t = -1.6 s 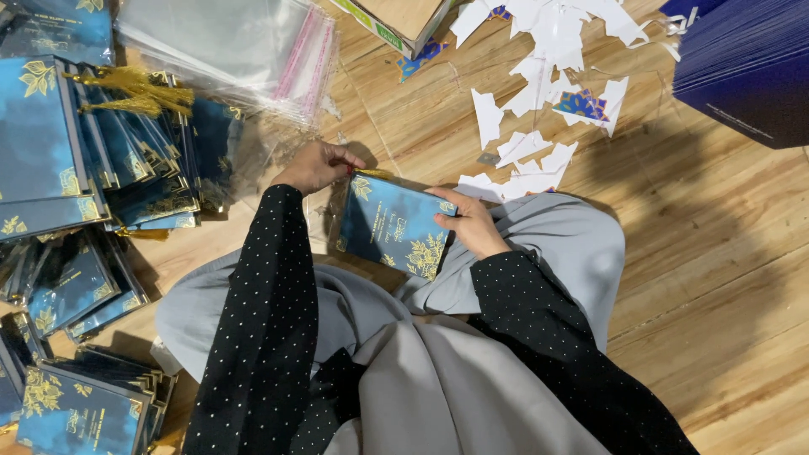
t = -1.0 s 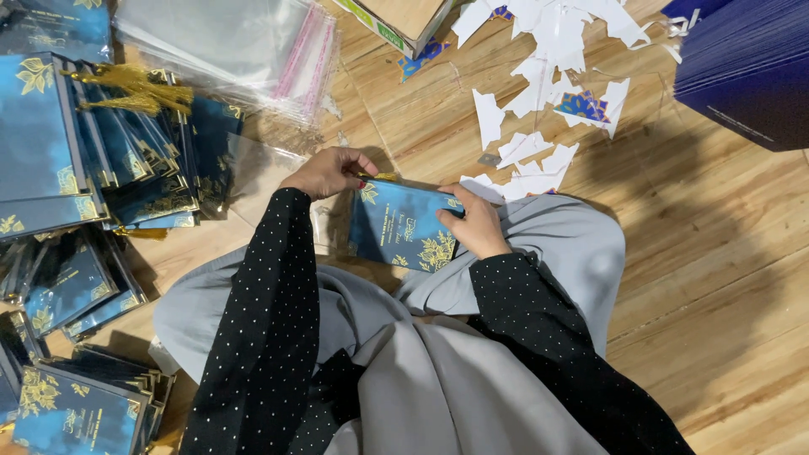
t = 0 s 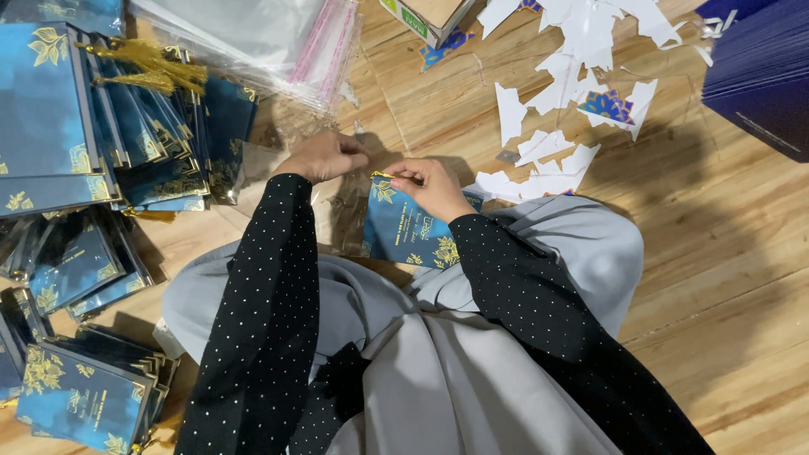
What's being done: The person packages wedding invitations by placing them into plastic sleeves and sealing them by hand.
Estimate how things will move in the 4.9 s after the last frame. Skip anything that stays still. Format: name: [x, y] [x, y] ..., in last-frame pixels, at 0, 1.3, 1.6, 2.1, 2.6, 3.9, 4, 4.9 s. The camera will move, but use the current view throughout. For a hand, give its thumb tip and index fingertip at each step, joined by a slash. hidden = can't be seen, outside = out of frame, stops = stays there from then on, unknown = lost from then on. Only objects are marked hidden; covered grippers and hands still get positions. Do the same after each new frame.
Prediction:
blue invitation booklet with gold tassel: [415, 227] [411, 224] [413, 223] [415, 224] [417, 225] [437, 202] [445, 199] [445, 192]
clear plastic sleeve: [303, 200] [287, 199] [290, 201] [289, 202] [290, 201] [294, 194] [293, 195] [299, 192]
left hand: [366, 166]/[364, 162] [358, 196]/[350, 194] [364, 205]/[349, 192] [357, 199]/[348, 192] [363, 204]/[351, 199] [360, 201]/[349, 201] [355, 197]/[348, 197] [353, 194]/[357, 195]
right hand: [393, 185]/[389, 176] [381, 202]/[387, 201] [407, 189]/[421, 173] [432, 213]/[452, 191] [431, 236]/[454, 190] [490, 179]/[500, 168] [496, 175]/[503, 154] [500, 162]/[507, 149]

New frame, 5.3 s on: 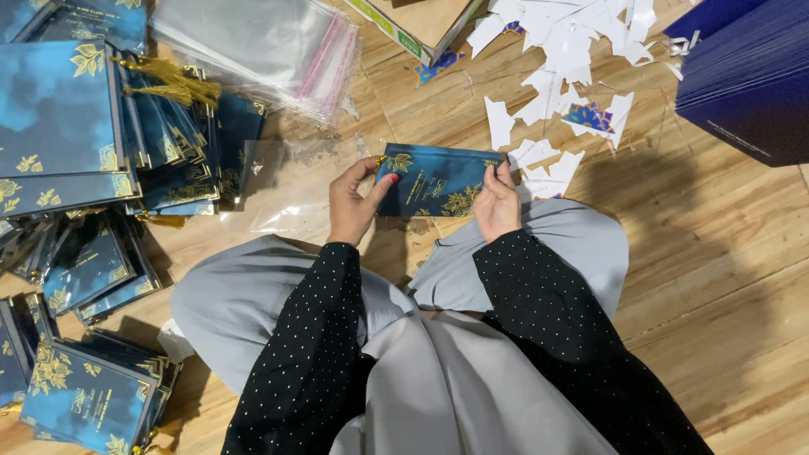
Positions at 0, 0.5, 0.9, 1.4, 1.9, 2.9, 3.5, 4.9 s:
blue invitation booklet with gold tassel: [437, 182] [443, 185] [450, 179] [437, 193] [444, 203] [446, 204] [447, 195] [435, 205]
clear plastic sleeve: [306, 187] [306, 187] [306, 187] [306, 187] [306, 187] [324, 172] [322, 181] [329, 165]
left hand: [399, 178]/[387, 167] [437, 179]/[430, 164] [411, 170]/[407, 161] [414, 175]/[416, 165] [409, 188]/[403, 183] [373, 189]/[373, 189] [381, 189]/[380, 188] [393, 183]/[382, 181]
right hand: [487, 164]/[489, 147] [441, 183]/[460, 160] [457, 154]/[464, 147] [426, 155]/[443, 142] [412, 169]/[437, 158] [425, 159]/[446, 157] [430, 144]/[453, 141] [410, 168]/[412, 156]

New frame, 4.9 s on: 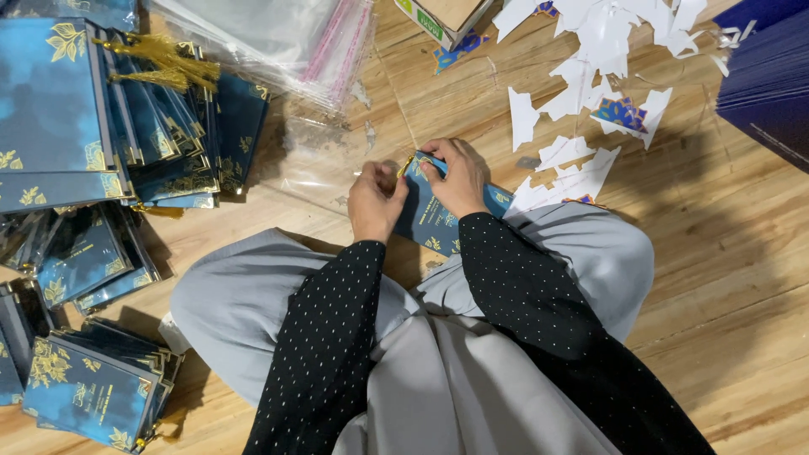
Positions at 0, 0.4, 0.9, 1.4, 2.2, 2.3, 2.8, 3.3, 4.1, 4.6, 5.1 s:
blue invitation booklet with gold tassel: [447, 207] [445, 208] [445, 211] [441, 212] [440, 212] [444, 209] [438, 204] [442, 221] [443, 228] [447, 230] [452, 224]
clear plastic sleeve: [336, 164] [341, 166] [343, 170] [329, 177] [340, 167] [345, 149] [416, 116] [416, 138] [426, 136] stops
left hand: [404, 183]/[392, 179] [403, 165]/[401, 165] [412, 165]/[409, 165] [391, 163]/[392, 163] [418, 167]/[424, 152] [425, 163]/[429, 137] [389, 171]/[385, 165] [403, 202]/[378, 186] [413, 200]/[391, 184] [414, 199]/[393, 184] [398, 188]/[394, 186]
right hand: [422, 167]/[425, 153] [421, 169]/[423, 156] [422, 172]/[419, 157] [422, 175]/[423, 148] [421, 174]/[426, 144] [431, 166]/[431, 143] [459, 154]/[464, 139] [464, 176]/[475, 154] [406, 176]/[413, 178] [401, 180]/[412, 184] [466, 192]/[488, 187]

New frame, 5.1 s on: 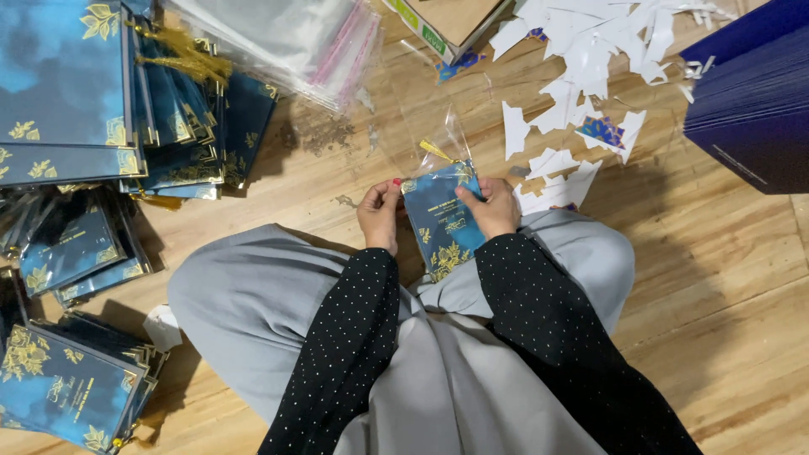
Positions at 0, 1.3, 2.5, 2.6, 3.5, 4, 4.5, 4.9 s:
clear plastic sleeve: [432, 133] [423, 135] [419, 136] [420, 133] [417, 133] [413, 130] stops
left hand: [397, 181]/[393, 180] [385, 177]/[386, 179] [391, 174]/[393, 172] [390, 171]/[392, 171] [390, 174]/[393, 174] [393, 183]/[392, 159] [382, 163]/[395, 163] [391, 164]/[393, 166]
right hand: [460, 189]/[480, 186] [468, 190]/[468, 188] [473, 186]/[471, 186] [473, 186]/[471, 186] [470, 188]/[467, 186] stops

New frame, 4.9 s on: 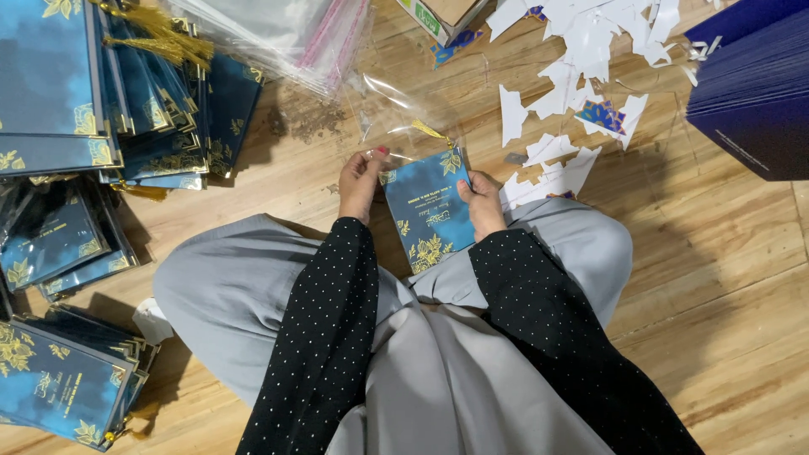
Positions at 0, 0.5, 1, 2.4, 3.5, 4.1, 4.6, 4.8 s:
blue invitation booklet with gold tassel: [431, 207] [428, 209] [429, 207] [439, 207] [437, 206] [438, 209] [432, 201] [414, 184]
clear plastic sleeve: [402, 119] [403, 119] [404, 118] [416, 128] [423, 152] [428, 154] [420, 155] [397, 146]
left hand: [383, 156]/[386, 157] [375, 169]/[374, 154] [368, 167]/[369, 153] [396, 173]/[392, 178] [376, 184]/[370, 175] [391, 185]/[386, 176] [394, 194]/[388, 192] [374, 176]/[365, 180]
right hand: [460, 181]/[457, 179] [462, 179]/[467, 166] [459, 179]/[463, 162] [467, 154]/[473, 153] [467, 178]/[470, 177] [462, 172]/[464, 170] [453, 191]/[460, 182] [455, 191]/[455, 194]

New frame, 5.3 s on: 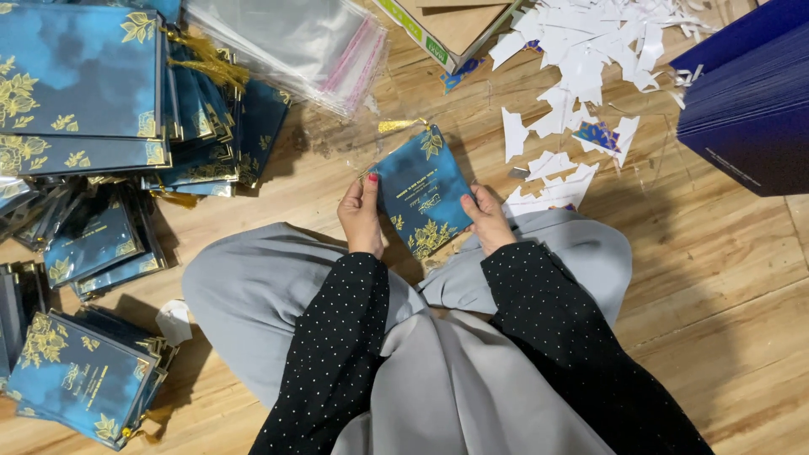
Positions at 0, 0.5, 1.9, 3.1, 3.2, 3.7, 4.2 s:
blue invitation booklet with gold tassel: [423, 192] [450, 224] [451, 228] [446, 224] [443, 222] [442, 211] [426, 183]
clear plastic sleeve: [407, 162] [445, 184] [442, 200] [440, 206] [437, 206] [437, 200] [420, 173]
left hand: [370, 175]/[374, 171] [423, 193]/[419, 193] [420, 211]/[411, 198] [405, 203]/[404, 203] [411, 210]/[410, 208] [411, 210]/[411, 203] [398, 184]/[394, 193]
right hand: [463, 195]/[459, 193] [477, 178]/[477, 178] [470, 199]/[471, 200] [481, 192]/[479, 194] [480, 191]/[478, 193] [477, 193]/[490, 187] [471, 199]/[472, 209]

